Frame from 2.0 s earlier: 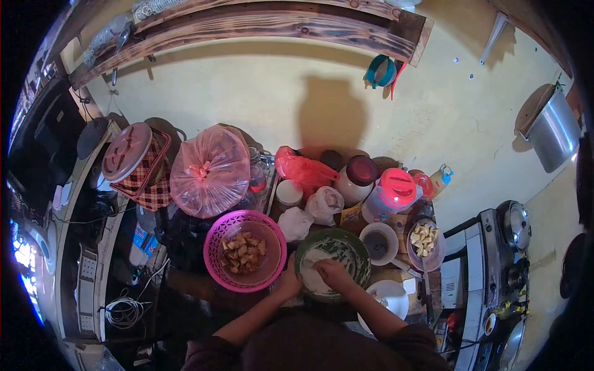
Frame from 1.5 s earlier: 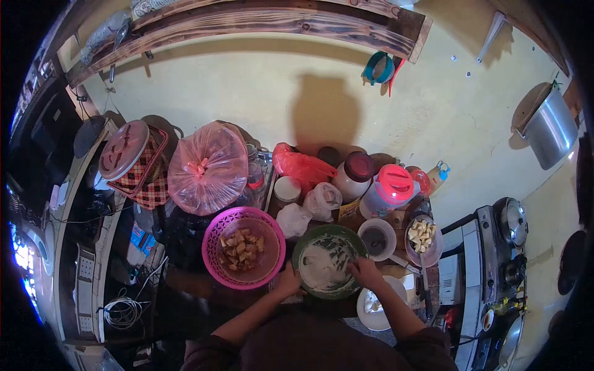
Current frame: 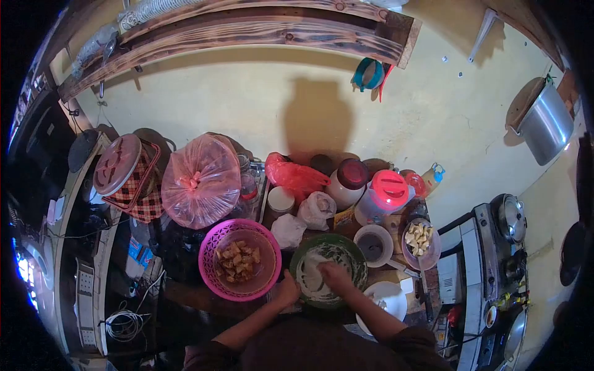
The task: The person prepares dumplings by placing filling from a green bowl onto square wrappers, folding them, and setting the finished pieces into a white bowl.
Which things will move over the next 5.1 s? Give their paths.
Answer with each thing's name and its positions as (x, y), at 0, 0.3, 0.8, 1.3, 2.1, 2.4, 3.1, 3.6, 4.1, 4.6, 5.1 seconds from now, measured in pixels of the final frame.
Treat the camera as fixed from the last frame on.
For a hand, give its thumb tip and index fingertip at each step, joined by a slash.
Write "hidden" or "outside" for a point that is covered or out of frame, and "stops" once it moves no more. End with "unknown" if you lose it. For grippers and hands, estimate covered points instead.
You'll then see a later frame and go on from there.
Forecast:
metal spoon: (317, 266) (327, 277) (329, 264) (324, 258) (332, 263) (332, 265) (341, 272) (338, 285) (326, 262) (337, 268) (312, 291)
right hand: (321, 271)/(320, 267) (334, 281)/(334, 279) (333, 269)/(333, 268) (327, 258)/(326, 255) (334, 261)/(333, 257) (337, 267)/(335, 266) (345, 272)/(344, 272) (339, 282)/(342, 279) (325, 265)/(326, 257) (345, 273)/(347, 272) (318, 293)/(321, 292)

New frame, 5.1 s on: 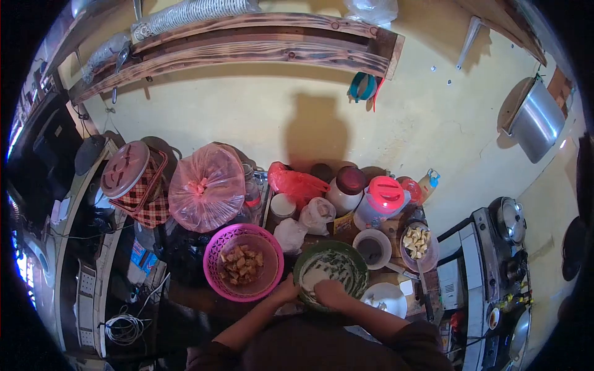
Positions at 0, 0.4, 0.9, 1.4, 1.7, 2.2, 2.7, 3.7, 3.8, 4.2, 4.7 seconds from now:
metal spoon: (313, 291) (321, 292) (328, 294) (339, 284) (334, 292) (338, 278) (318, 275) (336, 277) (334, 270) (335, 276) (340, 279)
right hand: (320, 293)/(322, 292) (324, 287)/(328, 287) (334, 293)/(337, 293) (342, 283)/(344, 283) (339, 293)/(342, 293) (341, 274)/(343, 275) (324, 284)/(326, 281) (342, 279)/(343, 278) (338, 274)/(340, 272) (339, 277)/(340, 276) (354, 278)/(361, 277)

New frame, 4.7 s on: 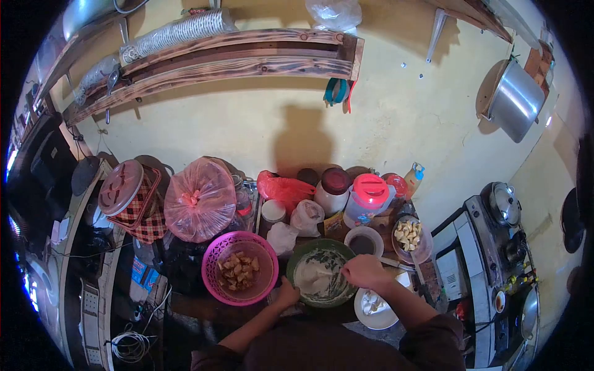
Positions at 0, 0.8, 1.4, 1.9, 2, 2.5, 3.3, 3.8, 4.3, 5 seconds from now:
metal spoon: (332, 274) (332, 269) (328, 278) (318, 283) (327, 277) (326, 290) (309, 285) (326, 278) (329, 278) (335, 278)
right hand: (345, 272)/(352, 271) (337, 269)/(337, 267) (332, 275)/(333, 274) (325, 285)/(327, 284) (333, 277)/(335, 276) (333, 292)/(335, 293) (310, 289)/(318, 291) (334, 277)/(331, 283) (332, 276)/(337, 275) (339, 279)/(341, 279)

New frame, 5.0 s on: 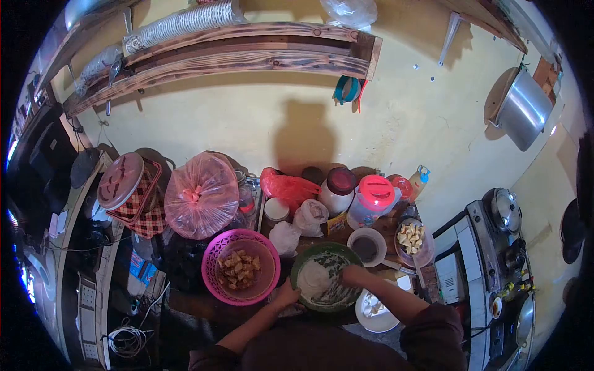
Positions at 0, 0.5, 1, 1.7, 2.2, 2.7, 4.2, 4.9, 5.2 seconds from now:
metal spoon: (337, 279) (323, 273) (333, 284) (333, 283) (331, 268) (323, 289) (331, 271) (329, 287) (321, 287)
right hand: (341, 280)/(342, 280) (326, 280)/(325, 278) (339, 287)/(338, 284) (339, 285)/(336, 283) (338, 268)/(336, 265) (328, 292)/(324, 291) (332, 268)/(331, 272) (328, 290)/(331, 289) (323, 288)/(324, 286)

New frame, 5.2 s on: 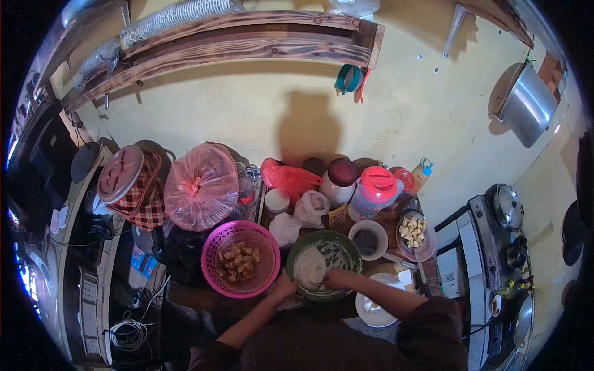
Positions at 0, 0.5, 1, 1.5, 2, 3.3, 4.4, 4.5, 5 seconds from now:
metal spoon: (321, 280) (331, 256) (311, 275) (352, 256) (364, 251) (334, 285) (336, 275) (341, 272) (359, 263)
square dumpling wrapper: hidden hidden hidden hidden hidden (291, 298) (286, 291) (288, 287) (321, 275)
left hand: (298, 278)/(287, 265) (299, 279)/(291, 266) (299, 279)/(290, 266) (299, 278)/(288, 272) (294, 287)/(289, 285) (286, 296)/(287, 287) (282, 290)/(289, 281) (284, 289)/(291, 279) (313, 276)/(324, 264)
right hand: (324, 281)/(324, 279) (334, 261)/(337, 261) (316, 277)/(316, 273) (370, 262)/(376, 264) (386, 264)/(385, 259) (342, 285)/(345, 279) (345, 273)/(348, 270) (355, 267)/(359, 265) (379, 255)/(386, 249)

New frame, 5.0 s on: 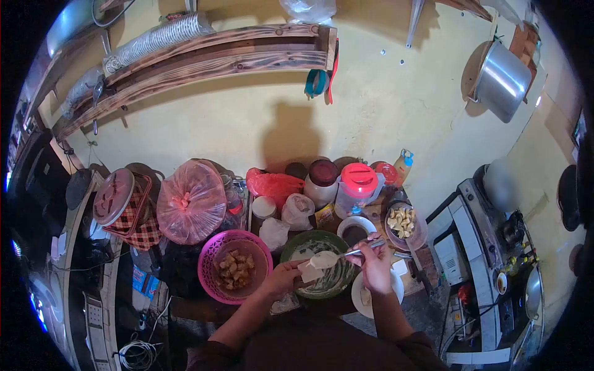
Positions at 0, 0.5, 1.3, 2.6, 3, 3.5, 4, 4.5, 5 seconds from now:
metal spoon: (343, 254) (339, 258) (337, 266) (334, 258) (330, 259) (342, 252) (344, 261) (333, 272) (345, 260)
left hand: (303, 272)/(312, 261) (303, 269)/(312, 258) (297, 274)/(309, 266) (299, 277)/(307, 265) (303, 278)/(313, 270) (301, 275)/(312, 266) (300, 270)/(308, 260) (294, 263)/(305, 258) (291, 264)/(301, 258)
right hand: (362, 244)/(369, 238) (352, 255)/(361, 251) (358, 264)/(367, 260) (354, 251)/(362, 246) (343, 254)/(350, 249) (360, 249)/(370, 244) (358, 262)/(372, 254) (335, 274)/(344, 267) (364, 252)/(372, 248)

